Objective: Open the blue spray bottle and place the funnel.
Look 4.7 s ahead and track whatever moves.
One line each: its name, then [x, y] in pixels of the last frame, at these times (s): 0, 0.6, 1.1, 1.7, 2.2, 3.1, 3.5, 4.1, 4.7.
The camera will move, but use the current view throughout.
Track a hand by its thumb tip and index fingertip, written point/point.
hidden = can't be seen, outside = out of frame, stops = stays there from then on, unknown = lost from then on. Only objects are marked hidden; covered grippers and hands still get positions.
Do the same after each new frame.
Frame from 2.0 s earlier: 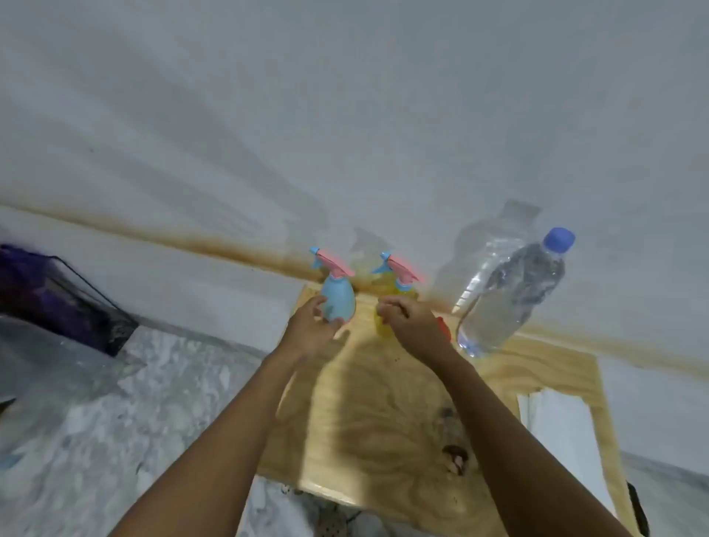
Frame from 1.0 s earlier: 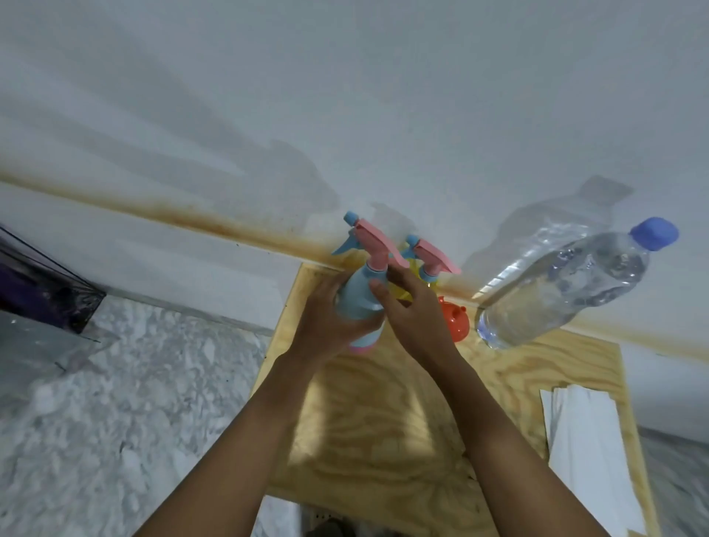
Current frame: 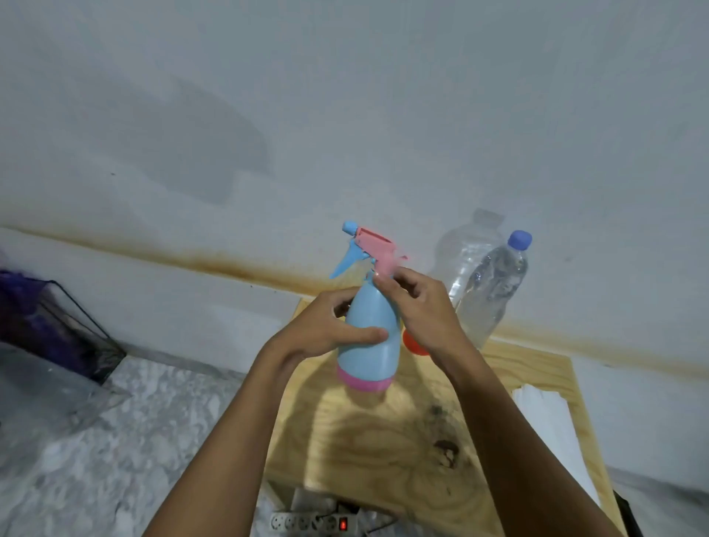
blue spray bottle body: [370, 338] [365, 336] [361, 333] [357, 352] [373, 379] [380, 393] [381, 392] [380, 394] [381, 399]
pink and blue spray head with tube: [373, 248] [389, 251] [381, 245] [417, 240] [463, 333] [421, 375] stops
red funnel: [414, 342] [414, 342] [414, 342] [414, 342] [414, 342] [414, 342] [414, 342] [418, 330] [400, 346]
left hand: [387, 331]/[388, 304] [383, 328]/[384, 299] [378, 325]/[378, 297] [372, 357]/[362, 316] [392, 387]/[368, 352] [400, 396]/[380, 367] [401, 395]/[382, 373] [400, 398]/[380, 369] [381, 335]/[373, 306]
right hand: [377, 273]/[373, 286] [365, 277]/[372, 271] [371, 269]/[369, 263] [406, 266]/[404, 257] [468, 350]/[461, 341] [440, 385]/[428, 388] [431, 341]/[433, 339] [431, 320]/[431, 321] [427, 327]/[424, 325]

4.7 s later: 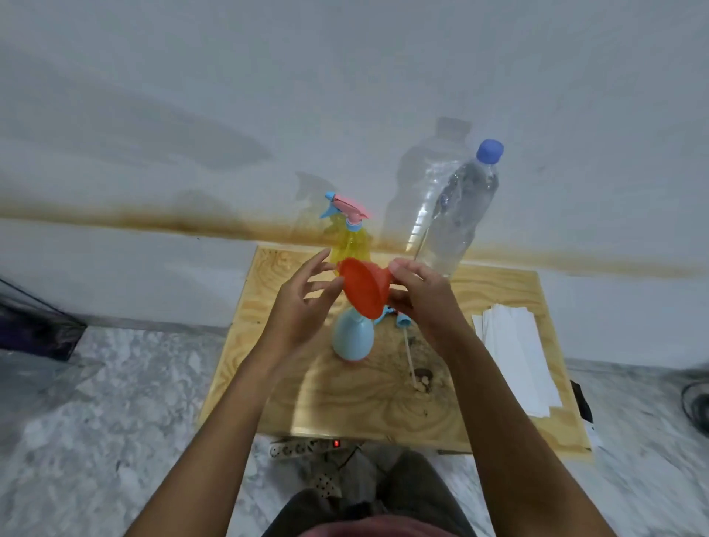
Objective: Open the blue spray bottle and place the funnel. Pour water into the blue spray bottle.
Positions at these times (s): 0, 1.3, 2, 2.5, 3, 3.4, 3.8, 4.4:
red funnel: [364, 287] [357, 291] [359, 302] [359, 303] [365, 302] stops
large clear water bottle: [459, 219] [459, 219] [459, 219] [459, 219] [459, 219] [461, 220] [467, 218] [484, 273]
blue bottle cap: [490, 152] [490, 152] [490, 152] [490, 152] [490, 152] [489, 151] [496, 158] [518, 210]
left hand: [341, 279]/[330, 248] [338, 274]/[344, 282] [337, 286]/[336, 314] [339, 287]/[344, 297] [385, 218]/[374, 215] [489, 194]/[465, 165] [489, 201]/[473, 169] [510, 255]/[496, 215]
right hand: [392, 264]/[389, 262] [382, 280]/[377, 275] [380, 290]/[371, 294] [381, 286]/[370, 293] [468, 256]/[475, 248] [452, 212]/[478, 181] [460, 211]/[488, 184] [479, 265]/[511, 239]

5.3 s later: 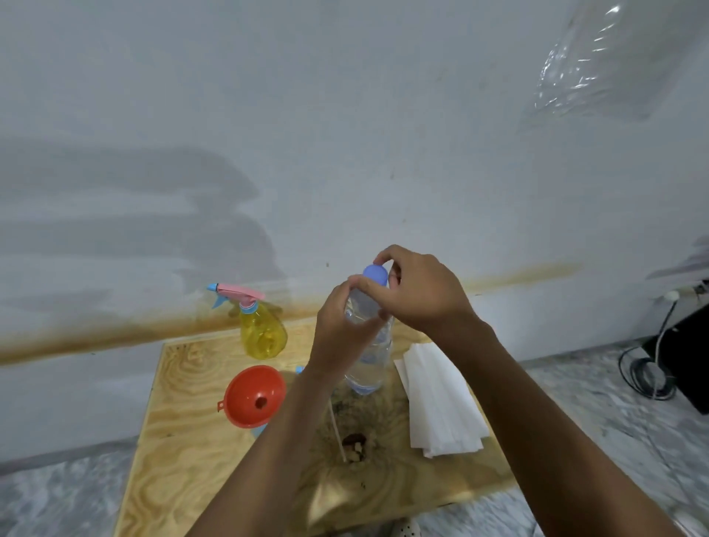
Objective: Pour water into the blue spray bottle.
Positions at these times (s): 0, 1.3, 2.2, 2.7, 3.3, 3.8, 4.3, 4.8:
large clear water bottle: [369, 338] [368, 337] [370, 336] [371, 334] [371, 332] [368, 327] [370, 308] [364, 334]
blue bottle cap: [376, 275] [374, 275] [413, 334] [392, 409] [400, 408] [400, 408] [400, 408] hidden
left hand: [393, 306]/[375, 282] [393, 306]/[379, 285] [396, 307]/[372, 281] [395, 309]/[373, 286] [391, 311]/[374, 281] [376, 321]/[356, 284] [371, 294]/[348, 252] [243, 330]/[224, 310]
right hand: [353, 275]/[375, 268] [355, 277]/[366, 255] [407, 346]/[410, 322] [391, 404]/[390, 393] [370, 346]/[390, 296] [360, 326]/[382, 289] [358, 302]/[375, 260] [350, 303]/[357, 249]

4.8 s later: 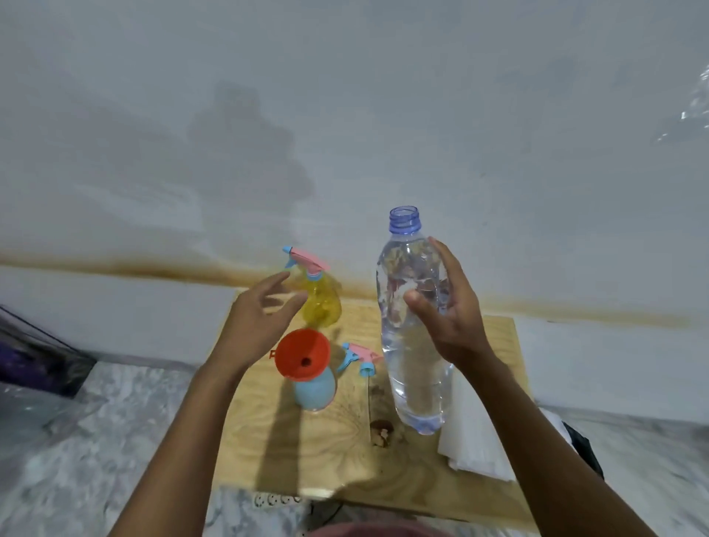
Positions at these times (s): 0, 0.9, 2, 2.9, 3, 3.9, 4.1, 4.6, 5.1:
large clear water bottle: [414, 327] [394, 430] [393, 449] [393, 452] [394, 451] [398, 452] [398, 452] [393, 441] [394, 391]
left hand: [305, 293]/[292, 272] [280, 347]/[286, 338] stops
right hand: [408, 291]/[427, 240] [359, 372]/[361, 331] [346, 384]/[339, 355] [346, 385]/[340, 356] [346, 385]/[338, 356] [345, 390]/[342, 359] [345, 390]/[340, 361] [344, 395]/[347, 350] [385, 347]/[398, 299]

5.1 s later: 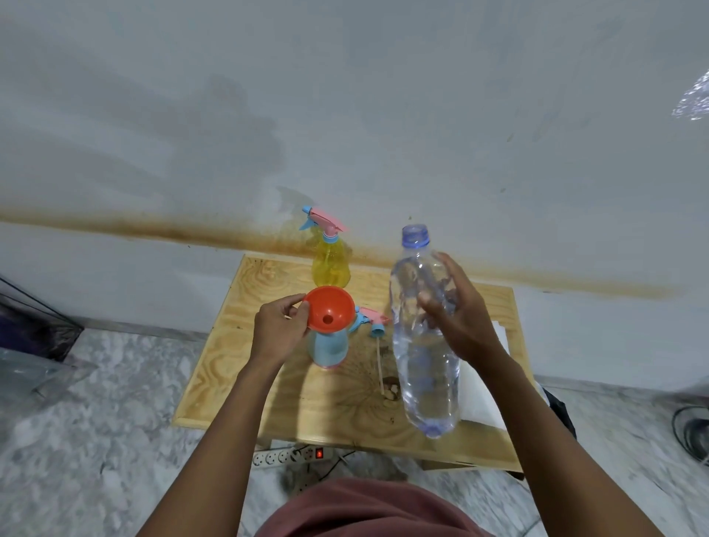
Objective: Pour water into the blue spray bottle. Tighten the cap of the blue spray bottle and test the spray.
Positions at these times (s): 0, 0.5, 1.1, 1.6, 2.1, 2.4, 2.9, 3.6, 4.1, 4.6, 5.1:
pink and blue spray head with tube: [371, 318] [371, 318] [371, 318] [371, 318] [371, 318] [371, 318] [371, 318] [371, 318] [371, 319] [370, 322] [370, 283]
red funnel: [328, 309] [328, 308] [329, 307] [331, 306] [330, 306] [330, 313] [381, 325] [401, 365] [382, 366] stops
large clear water bottle: [424, 338] [434, 274] [439, 281] [444, 278] stops
left hand: [305, 302]/[309, 292] [305, 301]/[308, 294] [305, 297]/[312, 292] [308, 296]/[316, 291] [292, 293]/[300, 290] [317, 345]/[313, 312] [331, 338]/[322, 313] [332, 338]/[323, 315] [332, 339]/[323, 314] [332, 339]/[322, 314] [339, 353]/[323, 317]
right hand: [419, 296]/[430, 253] [424, 249]/[456, 221] [433, 263]/[467, 240] [427, 290]/[473, 283] [354, 302]/[350, 299] [356, 307]/[353, 306] [404, 326]/[399, 322] [421, 374]/[420, 368] [377, 319]/[383, 313] [374, 326]/[379, 326] [361, 292]/[363, 288]

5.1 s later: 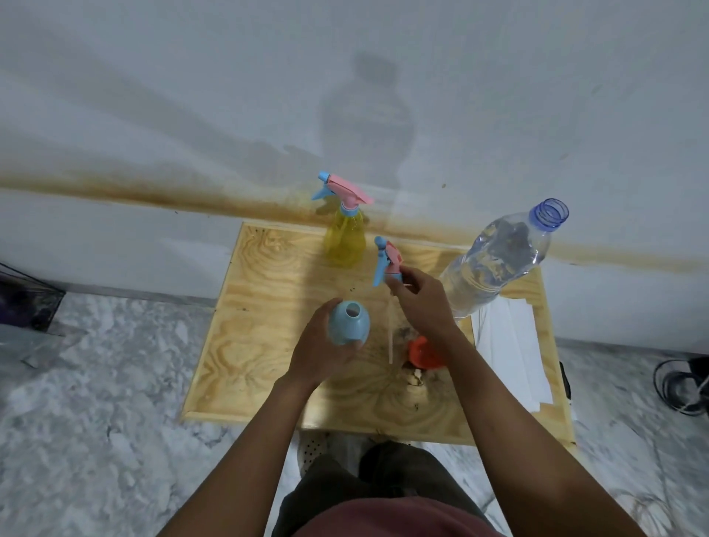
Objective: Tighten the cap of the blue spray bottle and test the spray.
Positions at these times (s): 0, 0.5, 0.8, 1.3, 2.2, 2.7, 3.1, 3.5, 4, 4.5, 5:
blue spray bottle body: [349, 326] [337, 319] [324, 319] [318, 326] [309, 316] [309, 304] [312, 302] [311, 300] [323, 350] [350, 354] [380, 374]
pink and blue spray head with tube: [390, 258] [437, 186] [377, 202] [332, 238] [318, 191] [335, 165] [318, 175] [308, 174] [335, 207] [363, 240] [337, 293]
left hand: [363, 344]/[343, 302] [355, 339]/[331, 292] [344, 341]/[325, 284] [334, 334]/[322, 282] [328, 327]/[311, 263] [323, 308]/[311, 245] [326, 302]/[314, 245] [329, 308]/[309, 246] [330, 358]/[342, 297] [289, 323]/[268, 297] [299, 351]/[263, 320]
right hand: [389, 277]/[388, 270] [428, 222]/[426, 195] [371, 237]/[371, 214] [321, 280]/[321, 254] [305, 261]/[304, 263] [306, 235]/[301, 218] [294, 239]/[298, 219] [298, 235]/[293, 217] [302, 286]/[297, 267] [326, 266]/[316, 248] [314, 304]/[310, 293]

